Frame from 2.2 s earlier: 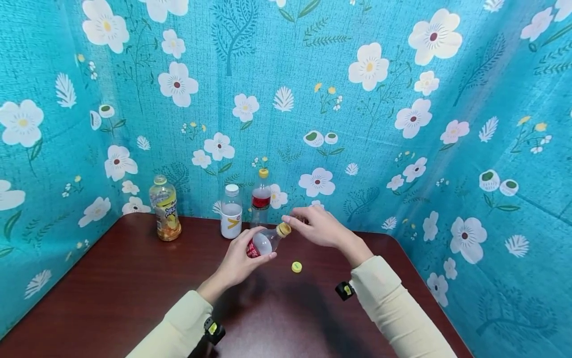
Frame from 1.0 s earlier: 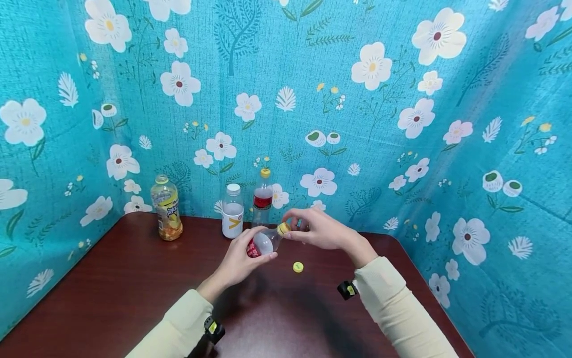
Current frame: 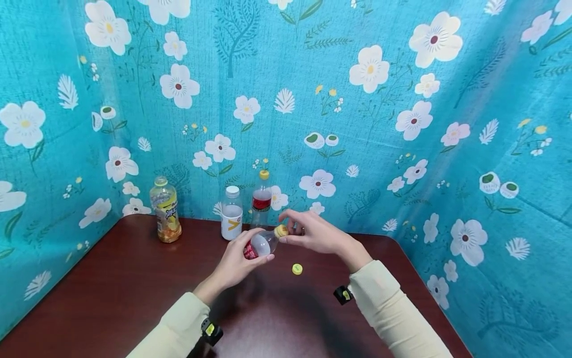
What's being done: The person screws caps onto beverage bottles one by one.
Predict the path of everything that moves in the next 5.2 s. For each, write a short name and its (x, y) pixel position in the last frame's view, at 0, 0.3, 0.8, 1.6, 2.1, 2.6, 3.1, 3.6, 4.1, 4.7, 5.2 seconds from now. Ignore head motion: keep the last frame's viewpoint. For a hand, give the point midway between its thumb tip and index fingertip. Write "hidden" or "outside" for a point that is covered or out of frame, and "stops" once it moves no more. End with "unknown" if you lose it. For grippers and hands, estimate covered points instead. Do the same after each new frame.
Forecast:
clear cola bottle with red label: (255, 249) (255, 248) (253, 249) (253, 248) (254, 248) (253, 249) (257, 250) (247, 244) (245, 226) (249, 221) (250, 222)
golden yellow bottle cap: (282, 232) (281, 231) (279, 230) (278, 231) (279, 231) (281, 234) (286, 230) (267, 216) (247, 193) (252, 188) (252, 189)
left hand: (274, 244) (274, 244) (273, 244) (272, 243) (273, 243) (272, 246) (276, 245) (264, 232) (254, 209) (255, 206) (235, 209)
right hand: (284, 233) (285, 236) (287, 232) (284, 236) (282, 233) (284, 240) (290, 235) (288, 228) (307, 243) (310, 253) (306, 255)

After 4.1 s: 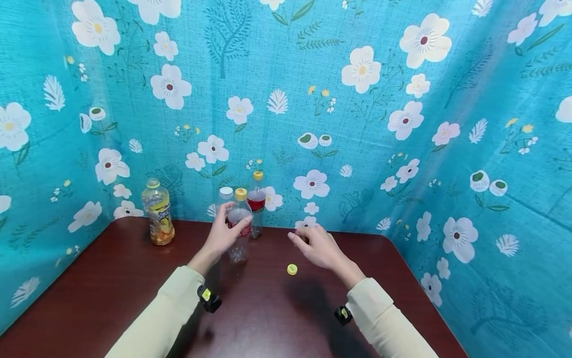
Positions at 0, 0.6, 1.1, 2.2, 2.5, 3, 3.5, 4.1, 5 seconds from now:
iced tea bottle with yellow label: (158, 214) (158, 214) (158, 214) (158, 214) (158, 212) (160, 216) (179, 221) (202, 234) (223, 243)
lemon yellow bottle cap: (292, 270) (292, 270) (292, 270) (292, 268) (294, 269) (297, 261) (293, 253) (294, 245) (288, 238)
left hand: (248, 210) (249, 207) (228, 210) (156, 196) (155, 202) (160, 206) (183, 212) (207, 227) (230, 236)
right hand: (301, 243) (305, 253) (301, 256) (294, 274) (295, 273) (299, 267) (296, 257) (295, 249) (290, 243)

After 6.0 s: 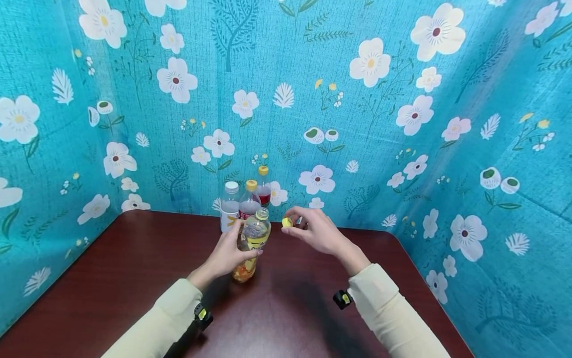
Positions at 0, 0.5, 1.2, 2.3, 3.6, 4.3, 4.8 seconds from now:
iced tea bottle with yellow label: (252, 246) (262, 251) (270, 254) (269, 253) (266, 255) (261, 257) (259, 257)
lemon yellow bottle cap: (287, 223) (286, 218) (292, 227) (289, 225) (285, 226) (280, 228) (280, 232)
left hand: (261, 238) (273, 244) (282, 249) (279, 248) (277, 249) (273, 250) (271, 253)
right hand: (287, 226) (287, 221) (293, 229) (290, 228) (295, 231) (281, 231) (279, 236)

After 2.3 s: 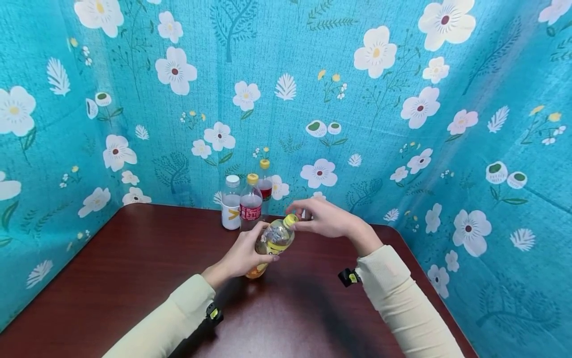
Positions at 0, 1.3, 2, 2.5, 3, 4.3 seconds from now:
iced tea bottle with yellow label: (271, 248) (267, 250) (263, 252) (261, 252) (260, 252) (244, 239)
lemon yellow bottle cap: (290, 220) (286, 221) (282, 223) (282, 227) (279, 227) (254, 207)
left hand: (281, 243) (279, 244) (275, 245) (272, 248) (272, 246) (255, 232)
right hand: (291, 223) (296, 227) (283, 226) (281, 231) (279, 230) (287, 220)

